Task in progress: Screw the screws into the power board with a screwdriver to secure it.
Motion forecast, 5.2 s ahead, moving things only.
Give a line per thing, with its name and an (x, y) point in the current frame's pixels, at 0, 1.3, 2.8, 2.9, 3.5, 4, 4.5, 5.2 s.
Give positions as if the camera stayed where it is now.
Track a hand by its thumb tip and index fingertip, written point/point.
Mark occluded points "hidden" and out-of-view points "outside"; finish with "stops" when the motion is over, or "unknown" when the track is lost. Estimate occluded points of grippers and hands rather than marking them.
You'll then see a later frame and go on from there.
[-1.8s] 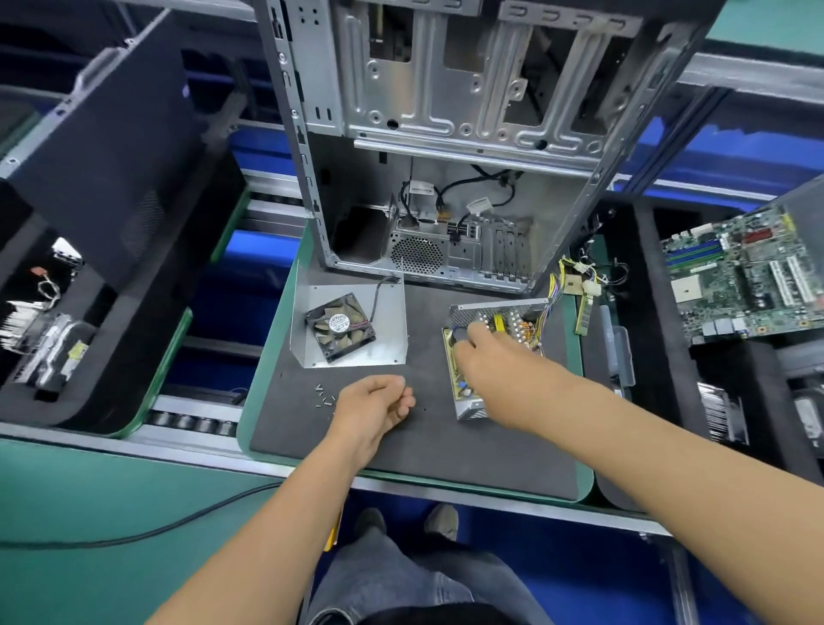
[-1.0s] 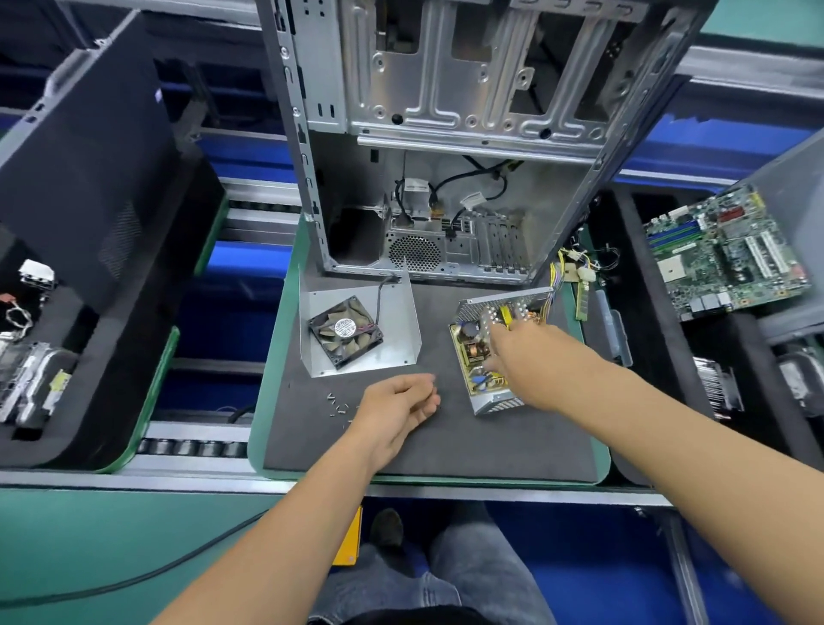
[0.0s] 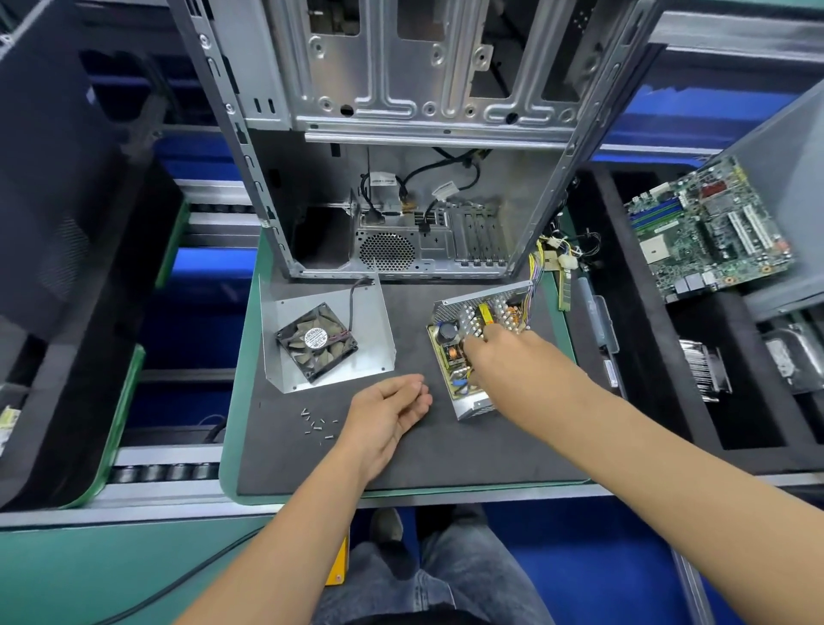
yellow and black screwdriver: hidden (516, 341) (470, 298) (469, 299) (468, 302) (451, 301) (469, 294) (444, 309)
left hand: (417, 387)/(423, 382) (431, 378)/(437, 369) (442, 379)/(439, 370) (442, 379)/(439, 370) (442, 379)/(439, 370) (433, 307)/(425, 354) (459, 269)/(421, 307) (409, 399)/(414, 397)
right hand: (484, 367)/(473, 351) (485, 334)/(493, 341) (443, 300)/(461, 301) (442, 299)/(459, 301) (438, 303)/(459, 305) (420, 308)/(464, 306) (455, 310)/(442, 276) (463, 301)/(447, 290)

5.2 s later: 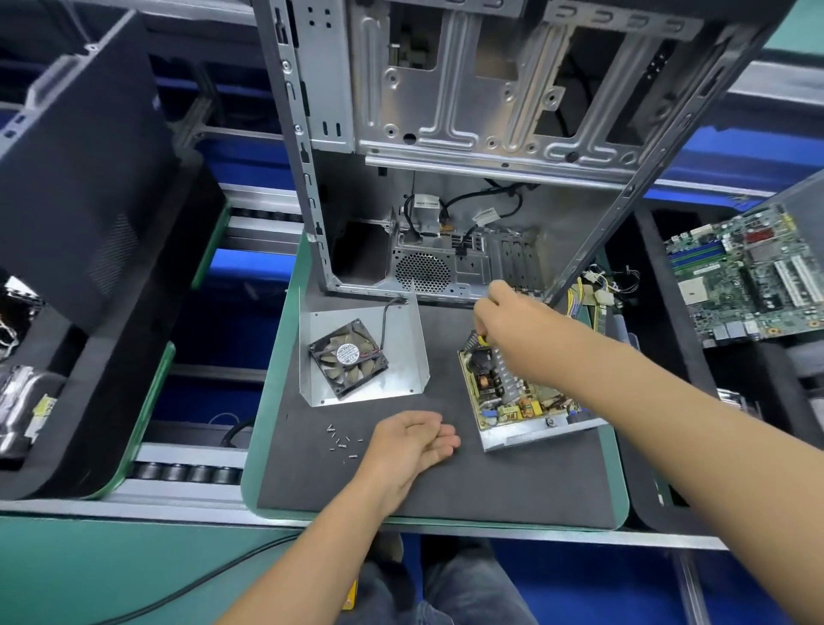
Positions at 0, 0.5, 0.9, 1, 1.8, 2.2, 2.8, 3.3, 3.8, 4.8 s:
yellow and black screwdriver: (483, 339) (483, 338) (482, 338) (487, 337) (485, 340) (484, 339) (483, 338) hidden hidden (564, 387)
left hand: (436, 425)/(440, 423) (444, 422)/(448, 427) (443, 420)/(447, 426) (443, 420)/(447, 426) (441, 418)/(446, 424) (442, 419)/(446, 423) (440, 420)/(447, 424) (443, 422)/(446, 420) (443, 423)/(446, 419) (464, 402)/(471, 396)
right hand: (502, 332)/(488, 319) (489, 333)/(487, 317) (501, 329)/(490, 318) (491, 323)/(489, 312) (486, 320)/(500, 320) (485, 331)/(491, 317) (505, 335)/(489, 319) (491, 333)/(493, 323) (477, 316)/(505, 315) (585, 360)/(571, 390)

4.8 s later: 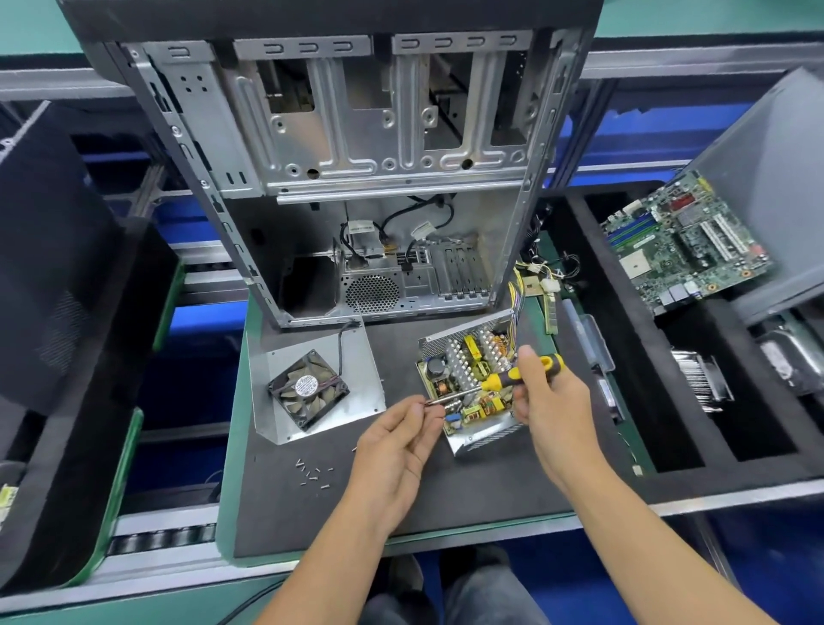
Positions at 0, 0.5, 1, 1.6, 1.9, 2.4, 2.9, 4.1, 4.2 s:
yellow and black screwdriver: (507, 378) (528, 371) (571, 368) (608, 359) (591, 372) (582, 371) (556, 377) (559, 393) (566, 389)
small silver screw: (425, 403) (448, 405) (484, 382) (544, 388) (534, 405) (530, 402) hidden hidden hidden
left hand: (420, 411)/(426, 403) (440, 408)/(443, 402) (484, 398)/(474, 382) (458, 444)/(449, 441) (457, 445)/(452, 444) (458, 443)/(455, 443) (559, 391)/(537, 365) (506, 412)/(492, 414) (505, 415)/(489, 417)
right hand: (521, 348)/(515, 379) (498, 367)/(503, 377) (543, 358)/(539, 371) (581, 361)/(598, 359) (561, 378)/(581, 375) (551, 379)/(572, 370) (529, 395)/(554, 378) (550, 374)/(558, 369) (555, 386)/(556, 372)

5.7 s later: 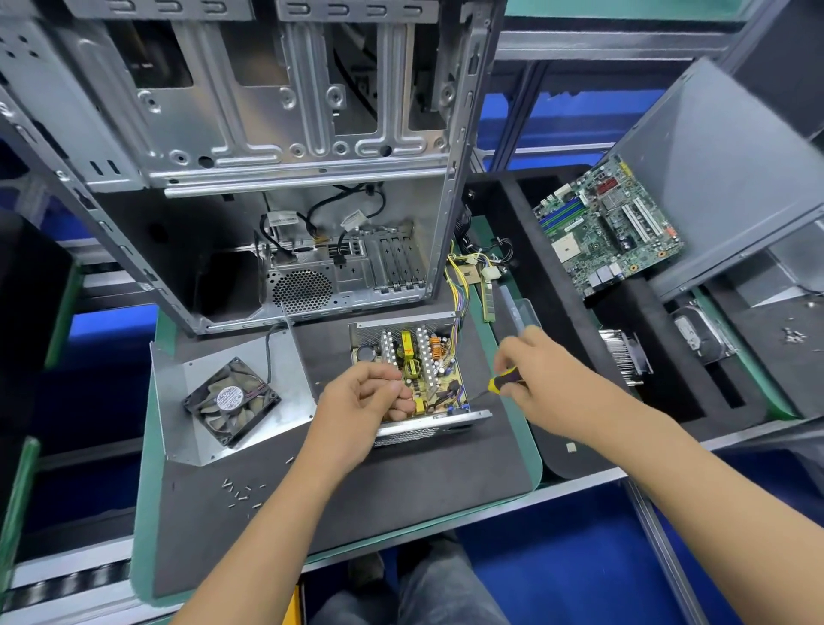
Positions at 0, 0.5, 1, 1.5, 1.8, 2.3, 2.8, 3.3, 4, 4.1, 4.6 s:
yellow and black screwdriver: (503, 380) (507, 379) (518, 389) (477, 389) (473, 390) (464, 385) (493, 352) (516, 352) (575, 363) (580, 367) (562, 373)
power supply board in metal tray: (412, 378) (410, 376) (410, 377) (411, 381) (411, 381) (411, 381) (411, 381) (411, 381) (421, 422) (416, 425) (406, 427)
small silver screw: hidden hidden hidden (397, 368) (392, 368) (389, 362) (414, 349) (447, 344) (508, 340) (512, 343) (493, 352)
left hand: (392, 387)/(399, 381) (405, 405)/(414, 402) (403, 398)/(412, 397) (387, 375)/(388, 360) (386, 375)/(385, 361) (383, 367)/(386, 356) (409, 353)/(410, 341) (407, 316)/(407, 312) (507, 330)/(454, 348) (496, 346)/(463, 360) (464, 335)/(448, 345)
right hand: (494, 386)/(499, 372) (495, 378)/(501, 373) (508, 375)/(524, 385) (491, 377)/(484, 393) (482, 376)/(475, 396) (474, 381)/(475, 383) (496, 343)/(494, 349) (514, 343)/(508, 350) (573, 354)/(572, 358) (576, 358)/(577, 363) (558, 364)/(560, 368)

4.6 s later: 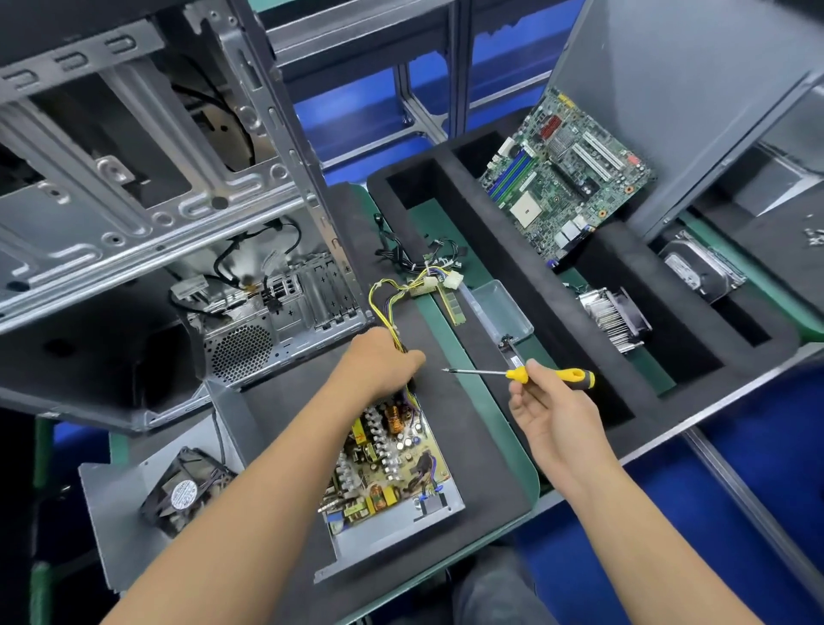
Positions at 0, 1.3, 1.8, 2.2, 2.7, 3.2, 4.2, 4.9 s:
yellow and black screwdriver: (528, 375) (481, 358) (471, 360) (466, 361) (440, 366) (405, 362) (413, 377) (409, 385)
small silver screw: (445, 370) (419, 395) (414, 397) hidden hidden hidden hidden hidden
left hand: (415, 355)/(400, 372) (381, 361)/(375, 361) (380, 360)/(372, 360) (382, 361)/(373, 360) (384, 361)/(373, 359) (387, 362)/(373, 359) (382, 357)/(372, 355) (386, 348)/(368, 358)
right hand: (523, 365)/(523, 370) (469, 353)/(473, 362) (454, 359)/(461, 366) (448, 360)/(455, 368) (416, 378)/(429, 376) (385, 374)/(408, 355) (413, 368)/(421, 353) (428, 375)/(418, 367)

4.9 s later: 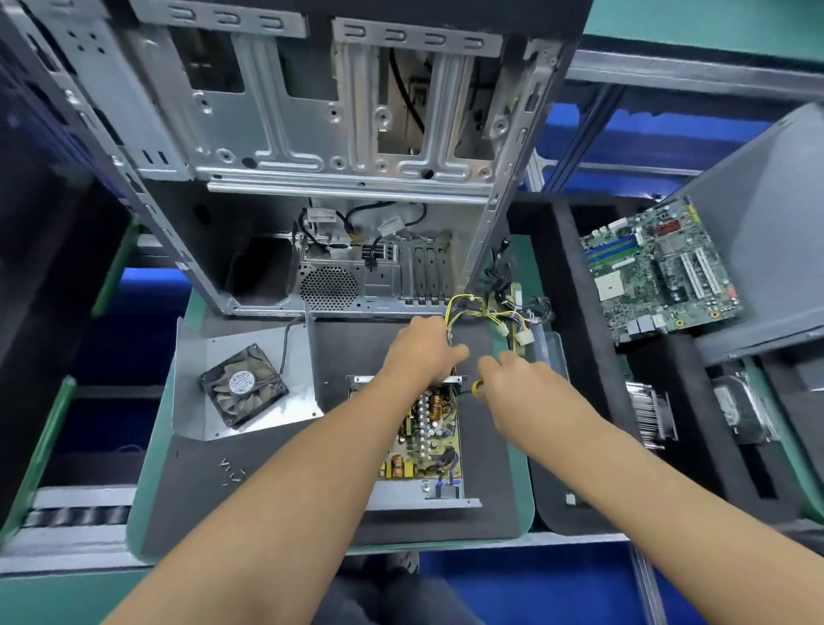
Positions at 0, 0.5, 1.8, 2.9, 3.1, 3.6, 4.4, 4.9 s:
right hand: (498, 386)/(492, 376) (494, 384)/(498, 382) (483, 368)/(479, 359) (497, 376)/(483, 356) (472, 372)/(482, 367) (474, 383)/(482, 363) (505, 373)/(474, 354) (464, 367)/(482, 366)

